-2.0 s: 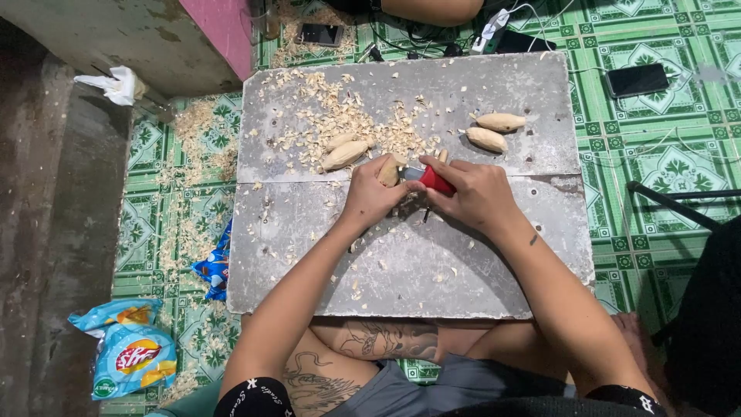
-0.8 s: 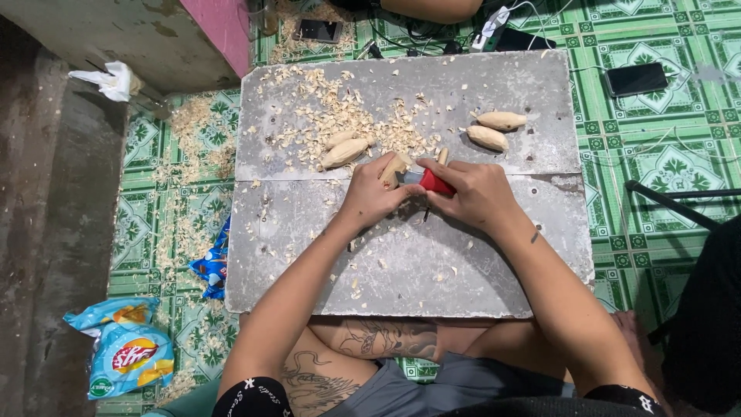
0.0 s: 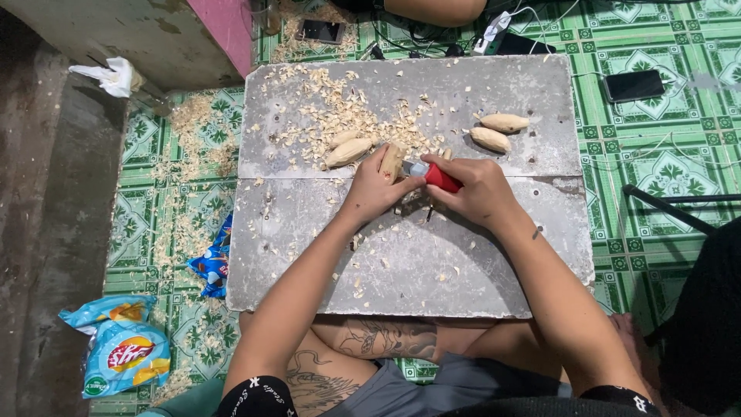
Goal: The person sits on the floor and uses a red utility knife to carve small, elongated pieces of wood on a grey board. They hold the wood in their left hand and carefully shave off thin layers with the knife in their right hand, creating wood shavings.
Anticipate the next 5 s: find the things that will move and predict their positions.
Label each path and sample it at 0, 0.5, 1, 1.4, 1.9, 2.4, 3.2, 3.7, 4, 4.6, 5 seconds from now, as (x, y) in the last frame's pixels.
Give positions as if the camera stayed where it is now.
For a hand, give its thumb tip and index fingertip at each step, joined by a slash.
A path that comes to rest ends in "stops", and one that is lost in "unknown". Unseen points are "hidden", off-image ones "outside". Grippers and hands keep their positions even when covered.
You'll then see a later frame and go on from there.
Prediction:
red utility knife: (439, 177) (438, 183) (440, 166) (438, 179) (437, 175) (435, 176) (436, 184) (437, 172) (435, 174) (436, 174) (444, 160)
left hand: (429, 183)/(397, 174) (432, 190)/(403, 180) (422, 166)/(394, 177) (430, 189)/(404, 177) (428, 177)/(395, 180) (426, 179)/(399, 169) (428, 189)/(401, 182) (424, 169)/(392, 173) stops
right hand: (426, 187)/(426, 161) (427, 194)/(425, 166) (429, 176)/(432, 149) (424, 190)/(424, 164) (426, 185)/(425, 157) (422, 187)/(423, 160) (422, 193)/(419, 167) (428, 180)/(428, 156) (424, 184)/(425, 157) (426, 185)/(429, 159) (431, 169)/(437, 144)

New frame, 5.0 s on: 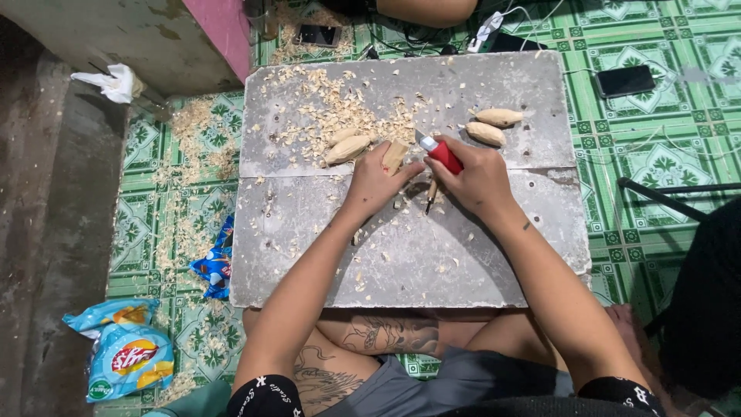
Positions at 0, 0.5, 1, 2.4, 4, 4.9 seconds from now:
elongated wood piece: (394, 159) (398, 180) (380, 234) stops
red utility knife: (443, 155) (472, 185) (507, 218) (511, 236) stops
left hand: (427, 167)/(395, 170) (406, 196)/(397, 177) (360, 240)/(353, 218) (261, 247)/(256, 239) (260, 250)/(248, 237) (249, 248)/(230, 231)
right hand: (431, 164)/(436, 140) (464, 197)/(467, 176) (521, 254)/(530, 226) (557, 276)/(554, 282) outside (554, 266)/(567, 238)

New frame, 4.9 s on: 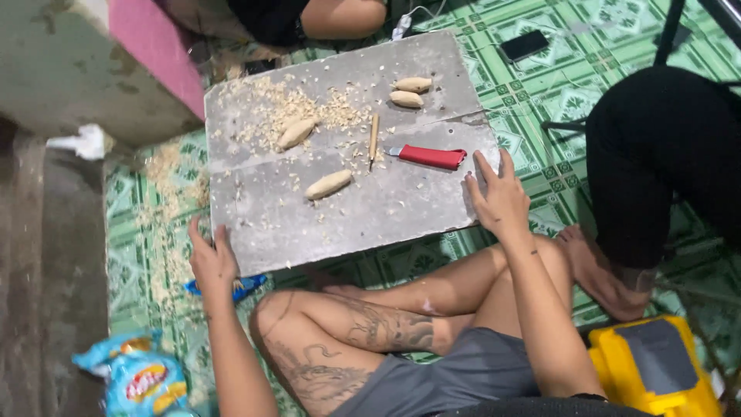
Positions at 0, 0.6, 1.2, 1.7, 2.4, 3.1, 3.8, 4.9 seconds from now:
elongated wood piece: (329, 184) (329, 184) (329, 184) (329, 184) (343, 215) (296, 226) (245, 284) (293, 296)
red utility knife: (428, 156) (428, 156) (428, 156) (428, 156) (433, 184) (430, 193) stops
grey work board: (350, 151) (355, 163) (363, 181) (362, 185) (366, 178) stops
left hand: (219, 228)/(200, 220) (214, 250)/(208, 241) (220, 275)/(212, 259) (222, 286)/(213, 276) (343, 235)/(333, 221) (310, 237)/(296, 221) (247, 293)/(235, 277) (311, 302)/(308, 286)
right hand: (466, 178)/(474, 157) (473, 189)/(489, 164) (493, 214)/(510, 186) (493, 213)/(508, 183) (439, 203)/(437, 180) (441, 206)/(435, 188) stops

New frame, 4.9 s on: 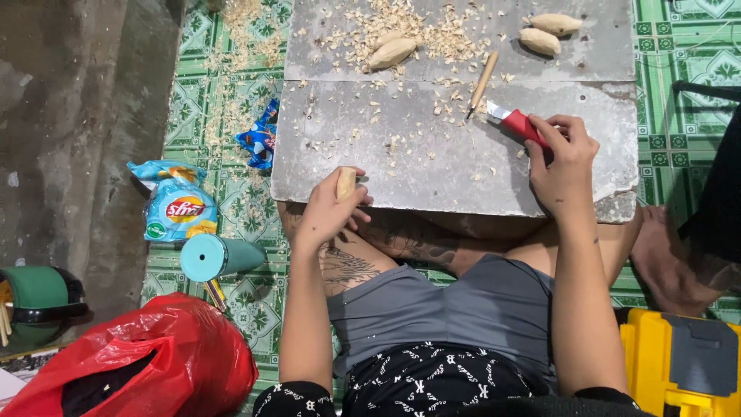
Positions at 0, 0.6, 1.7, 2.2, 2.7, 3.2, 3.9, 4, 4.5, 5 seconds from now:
elongated wood piece: (345, 185) (339, 91) (420, 162) (375, 80) (302, 144) (298, 62) (441, 131) (445, 142) (444, 150) (445, 156)
red utility knife: (521, 125) (521, 130) (519, 132) (521, 131) (518, 133) (517, 133) (512, 139) (499, 146) (479, 160) (481, 165)
left hand: (366, 192)/(366, 177) (376, 94)/(367, 73) (444, 166)/(458, 147) (402, 71)/(395, 52) (328, 141)/(331, 134) (321, 53)/(315, 48) (468, 151)/(462, 132) (472, 166)/(463, 142) (475, 179)/(461, 153) (476, 180)/(457, 164)
right hand: (529, 140)/(532, 118) (529, 144)/(530, 122) (530, 145)/(530, 125) (532, 145)/(531, 126) (530, 147)/(528, 127) (530, 148)/(529, 128) (504, 151)/(513, 122) (490, 159)/(498, 129) (474, 173)/(471, 145) (474, 174)/(472, 149)

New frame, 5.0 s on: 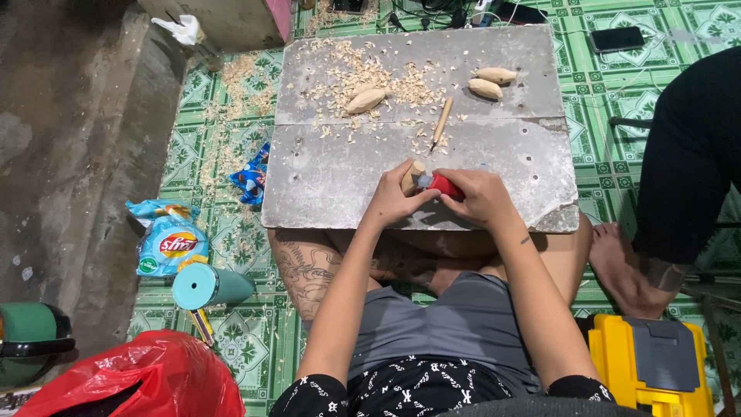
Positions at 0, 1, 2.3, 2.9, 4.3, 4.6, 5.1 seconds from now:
red utility knife: (443, 185) (448, 178) (448, 185) (448, 181) (450, 185) (451, 184) (458, 171)
left hand: (438, 197)/(422, 184) (444, 183)/(415, 182) (442, 193)/(427, 177) (443, 188)/(418, 182) (441, 190)/(428, 176) (443, 188)/(426, 181) (442, 177)/(421, 176)
right hand: (438, 194)/(435, 172) (442, 187)/(448, 167) (440, 195)/(441, 173) (443, 191)/(447, 169) (440, 194)/(443, 172) (441, 192)/(445, 171) (448, 182)/(457, 164)

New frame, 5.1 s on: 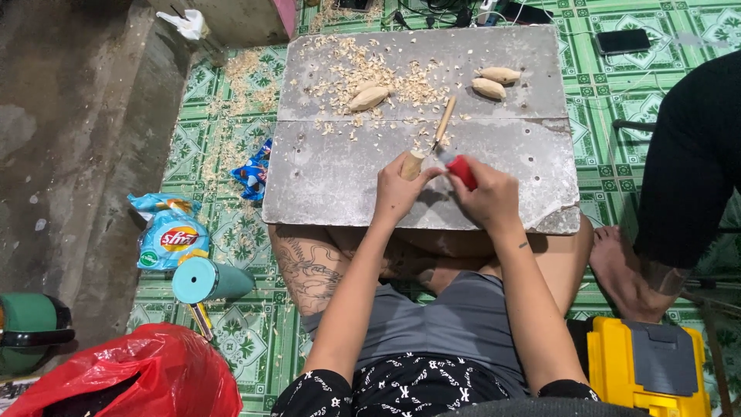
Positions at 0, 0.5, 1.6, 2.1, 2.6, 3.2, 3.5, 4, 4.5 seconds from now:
elongated wood piece: (411, 166) (413, 174) (416, 176) (408, 169) (414, 174) (417, 174) (408, 168) (415, 172) (422, 178)
red utility knife: (460, 169) (452, 181) (452, 183) (459, 171) (452, 184) (453, 179) (456, 173) (452, 185) (455, 187)
right hand: (449, 180)/(459, 162) (441, 189)/(448, 168) (442, 191)/(446, 170) (448, 179)/(458, 159) (439, 192)/(445, 171) (446, 189)/(451, 166) (445, 183)/(455, 160) (440, 193)/(444, 171) (443, 194)/(446, 173)

